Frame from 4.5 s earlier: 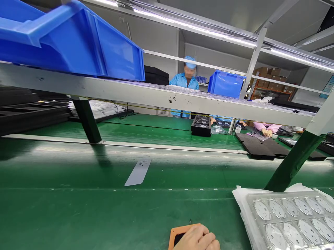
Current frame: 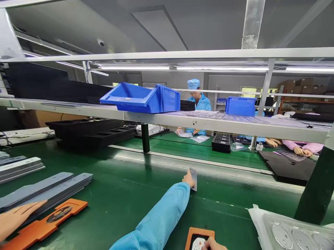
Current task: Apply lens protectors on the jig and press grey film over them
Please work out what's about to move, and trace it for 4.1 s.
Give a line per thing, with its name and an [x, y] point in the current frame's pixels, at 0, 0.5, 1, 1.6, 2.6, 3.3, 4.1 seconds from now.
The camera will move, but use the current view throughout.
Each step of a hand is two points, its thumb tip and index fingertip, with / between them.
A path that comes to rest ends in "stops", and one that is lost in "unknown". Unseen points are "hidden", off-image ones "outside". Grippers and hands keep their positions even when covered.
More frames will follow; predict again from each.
white and grey phone back panel: [194, 179] [208, 217] [199, 235] [199, 247] [199, 230] [205, 237] outside
round blue peel-off film: hidden [217, 231] outside outside hidden hidden [232, 245]
left hand: [196, 178]/[193, 175] [198, 205]/[200, 211] [199, 218]/[203, 226] [203, 239]/outside [201, 236]/[209, 230] outside/[214, 233] outside

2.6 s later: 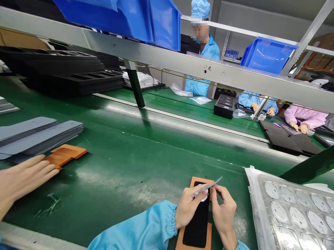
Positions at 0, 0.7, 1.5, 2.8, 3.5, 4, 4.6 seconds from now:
white and grey phone back panel: [206, 187] [211, 193] [196, 216] [195, 220] [192, 232] [223, 198] [224, 193]
left hand: [206, 191]/[213, 185] [210, 202]/[217, 188] [191, 208]/[205, 203] [189, 216]/[198, 204] [180, 242]/[195, 221] [211, 193]/[212, 196] [211, 194]/[205, 200]
right hand: [214, 190]/[212, 189] [217, 190]/[215, 190] [214, 216]/[204, 201] [212, 219]/[201, 201] [208, 239]/[198, 218] [216, 195]/[217, 193] [213, 195]/[216, 196]

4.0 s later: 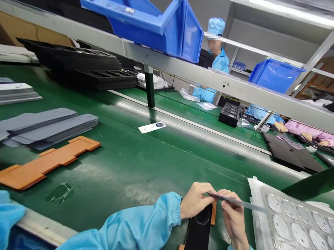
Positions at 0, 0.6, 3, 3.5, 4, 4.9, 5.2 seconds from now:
white and grey phone back panel: [236, 202] [235, 198] [237, 161] stops
white and grey phone back panel: [152, 127] [152, 127] hidden hidden [190, 144] [188, 166] [190, 169]
round lens protector: hidden hidden hidden outside [320, 246] [202, 212] [202, 212]
round blue peel-off film: [160, 124] [160, 124] hidden hidden [205, 145] [195, 169] [197, 177]
left hand: [218, 197]/[219, 201] [218, 199]/[211, 204] unknown
right hand: [223, 201]/[224, 199] [220, 200]/[222, 202] outside outside outside/[319, 242] [203, 206]/[202, 203] [206, 203]/[205, 203]

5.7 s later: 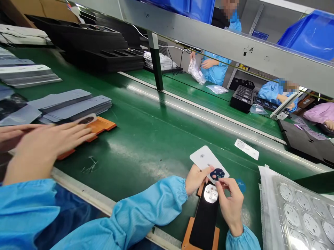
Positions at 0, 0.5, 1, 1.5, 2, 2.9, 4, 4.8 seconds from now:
white and grey phone back panel: [209, 164] [220, 178] [219, 179] [221, 186] [202, 151] [210, 215] [207, 216] [207, 217]
round blue peel-off film: [217, 174] hidden hidden hidden [239, 186] stops
left hand: [216, 167]/[214, 173] [219, 183]/[227, 175] [220, 185]/[228, 176] [222, 194]/[230, 178] [203, 151]/[209, 150] [208, 207]/[217, 204] [200, 212]/[209, 201] [197, 225]/[210, 205]
right hand: [220, 183]/[218, 183] [225, 181]/[222, 181] [225, 181]/[223, 179] [226, 182]/[224, 182] [248, 190]/[250, 196] [225, 216]/[218, 202] [220, 229]/[213, 204] [221, 228]/[211, 203]

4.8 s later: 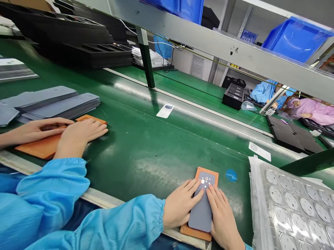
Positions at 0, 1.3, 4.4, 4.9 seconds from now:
white and grey phone back panel: [202, 202] [231, 174] [237, 143] [237, 143]
round lens protector: hidden hidden [329, 213] [302, 202]
left hand: [193, 210]/[204, 192] [212, 172]/[209, 176] unknown
right hand: [215, 210]/[206, 190] [220, 176]/[223, 172] [311, 207]/[313, 194] [284, 209]/[274, 187]

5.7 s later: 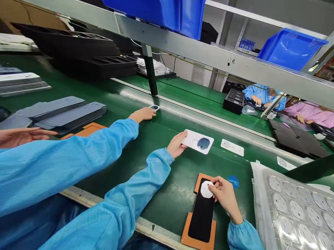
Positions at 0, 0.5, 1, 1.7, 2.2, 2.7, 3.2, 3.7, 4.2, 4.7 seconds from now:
white and grey phone back panel: [197, 142] [211, 173] [209, 190] [212, 179] [217, 177] [217, 185] [216, 183] [217, 184] [205, 172] [207, 206]
round blue peel-off film: [204, 144] [220, 182] [208, 200] hidden hidden hidden hidden hidden [234, 182] [234, 182]
left hand: [188, 131]/[189, 134] [205, 160]/[204, 163] [213, 189]/[213, 187] [210, 181]/[215, 187] [211, 186]/[220, 177] [215, 195]/[222, 179] [216, 191]/[221, 176] [216, 190]/[222, 177] [200, 180]/[208, 171] [201, 203]/[208, 198]
right hand: [209, 185]/[211, 185] [230, 176]/[219, 178] [202, 195]/[205, 200] [219, 182]/[218, 181] [220, 183]/[219, 179] [222, 181]/[221, 179] [222, 181]/[220, 180] [223, 180]/[221, 181] [243, 189]/[243, 193] [219, 211]/[210, 199]

